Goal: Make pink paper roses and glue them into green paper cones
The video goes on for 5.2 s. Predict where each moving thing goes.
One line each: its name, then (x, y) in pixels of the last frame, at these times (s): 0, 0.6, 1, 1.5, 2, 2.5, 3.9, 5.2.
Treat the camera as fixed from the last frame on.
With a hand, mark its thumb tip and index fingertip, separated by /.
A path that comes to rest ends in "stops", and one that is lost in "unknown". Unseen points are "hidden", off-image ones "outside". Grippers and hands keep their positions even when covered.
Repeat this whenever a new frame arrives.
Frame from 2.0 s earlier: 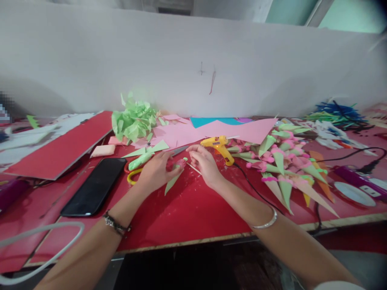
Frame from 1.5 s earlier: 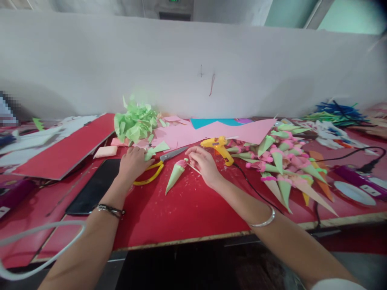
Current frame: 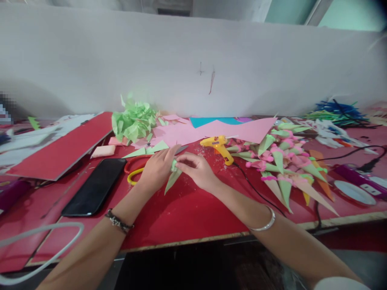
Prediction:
green paper cone with pink top: (173, 178) (173, 178) (175, 174) (173, 171) (172, 163) (177, 164) (180, 167) (175, 182)
lump of light green clay: (174, 165) (154, 161) (142, 159) stops
left hand: (174, 161)/(180, 148) (165, 157)/(162, 146) (184, 173)/(180, 163) (181, 165)/(180, 152) (175, 153)/(179, 154) (180, 158)/(183, 155) (185, 162)/(186, 155) (185, 170)/(184, 153)
right hand: (176, 164)/(176, 164) (186, 152)/(186, 160) (183, 156)/(181, 151) (186, 152)/(186, 152) (187, 151)/(185, 150) (188, 151)/(190, 154) (183, 156)/(182, 155) (183, 160)/(181, 162)

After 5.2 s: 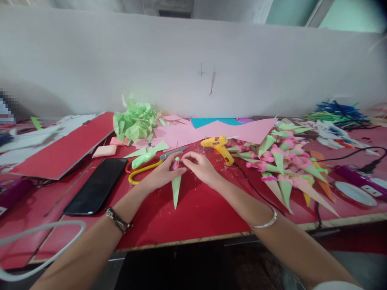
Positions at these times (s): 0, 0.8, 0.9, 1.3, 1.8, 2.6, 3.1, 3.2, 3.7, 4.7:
green paper cone with pink top: (176, 182) (184, 179) (184, 179) (184, 179) (184, 179) (184, 179) (184, 179) (184, 179) (185, 179) (184, 165)
lump of light green clay: (143, 159) (151, 154) (157, 155) (172, 163) (171, 161) (141, 158) stops
left hand: (186, 170)/(185, 153) (159, 158)/(154, 155) (165, 158)/(161, 153) (176, 163)/(177, 150) (171, 160)/(174, 147) (177, 164)/(180, 155) (181, 166)/(182, 158) (181, 166)/(182, 159) (188, 174)/(182, 160) (183, 158)/(186, 153)
right hand: (183, 160)/(182, 162) (185, 158)/(184, 160) (184, 160)/(182, 161) (177, 166)/(175, 161) (181, 159)/(181, 161) (182, 158)/(186, 160) (185, 155)/(182, 152) (186, 154)/(183, 152) (187, 152)/(183, 154) (190, 150)/(187, 146)

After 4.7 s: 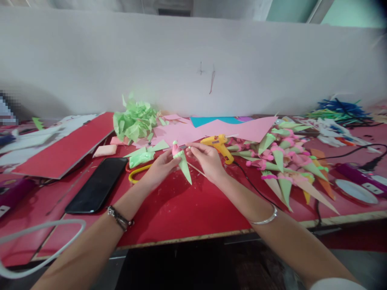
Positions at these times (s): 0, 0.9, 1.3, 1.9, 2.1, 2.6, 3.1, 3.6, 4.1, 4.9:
green paper cone with pink top: (183, 164) (178, 167) (178, 168) (180, 171) (179, 176) (188, 177) stops
lump of light green clay: (141, 157) (141, 157) (141, 157) (141, 157) (141, 157) (148, 155) (154, 154) (170, 163) (172, 167) (154, 151)
left hand: (182, 157)/(185, 152) (183, 161)/(184, 146) (184, 163)/(182, 145) (181, 165)/(182, 148) (182, 171)/(183, 152) (165, 153)/(162, 147) (166, 159)/(159, 150) (181, 167)/(177, 150) (181, 169)/(179, 149) (165, 153)/(155, 137)
right hand: (190, 149)/(187, 145) (182, 157)/(178, 156) (181, 157)/(181, 156) (184, 154)/(180, 156) (182, 156)/(180, 161) (185, 154)/(184, 160) (182, 157)/(180, 161) (177, 164)/(174, 161) (175, 169)/(173, 168) (191, 148)/(189, 153)

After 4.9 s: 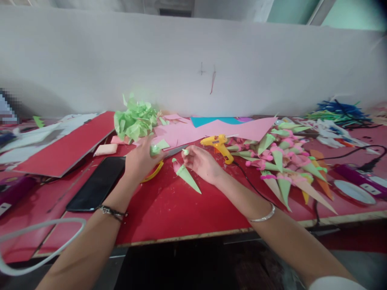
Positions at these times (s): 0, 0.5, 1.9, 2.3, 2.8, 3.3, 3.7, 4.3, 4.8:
green paper cone with pink top: (186, 176) (186, 176) (181, 165) (180, 165) (179, 167) (170, 178) stops
lump of light green clay: (155, 150) (143, 150) (143, 150) (143, 150) (143, 150) (147, 151) (149, 152) (169, 160) (171, 161)
left hand: (166, 152)/(156, 136) (181, 161)/(175, 152) (183, 164)/(179, 151) (184, 165)/(181, 152) (182, 165)/(180, 151) (166, 152)/(164, 146) (156, 155)/(152, 149) (175, 161)/(169, 155) (175, 162)/(169, 155)
right hand: (191, 147)/(189, 153) (186, 153)/(185, 147) (184, 155)/(182, 153) (182, 158)/(181, 156) (182, 157)/(182, 156) (187, 152)/(187, 154) (187, 153)/(186, 157) (176, 166)/(172, 161) (176, 166)/(177, 168)

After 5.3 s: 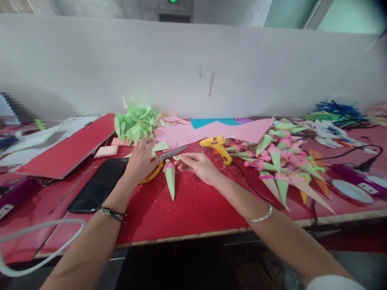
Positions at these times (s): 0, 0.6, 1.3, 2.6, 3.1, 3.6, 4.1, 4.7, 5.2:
green paper cone with pink top: (170, 178) (170, 170) (166, 173) (170, 161) (174, 166) (176, 165) (176, 165) (175, 166) (177, 170)
lump of light green clay: (152, 153) (142, 156) stops
left hand: (159, 155)/(159, 143) (177, 174)/(179, 153) (173, 175)/(181, 157) (175, 167)/(175, 149) (178, 162)/(179, 146) (180, 162)/(178, 145) (181, 163)/(180, 146) (182, 164)/(180, 147) (182, 167)/(183, 150)
right hand: (181, 158)/(177, 159) (182, 155)/(183, 158) (185, 152)/(181, 155) (185, 153)/(184, 159) (184, 155)/(181, 152) (181, 159)/(179, 159) stops

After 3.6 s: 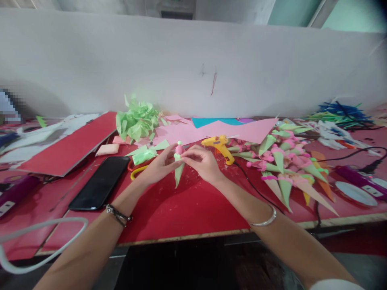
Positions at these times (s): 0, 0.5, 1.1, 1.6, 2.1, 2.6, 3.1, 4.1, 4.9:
green paper cone with pink top: (179, 164) (179, 165) (177, 165) (179, 170) (181, 171) (169, 178) stops
lump of light green clay: (144, 155) (144, 155) (144, 155) (144, 155) (144, 155) (144, 155) (150, 153) (171, 161) (155, 152)
left hand: (182, 161)/(180, 144) (183, 162)/(182, 145) (183, 164)/(181, 147) (184, 166)/(184, 149) (185, 169)/(185, 149) (170, 153)/(170, 157) (156, 159)/(152, 148) (176, 165)/(180, 149) (166, 154)/(162, 141)

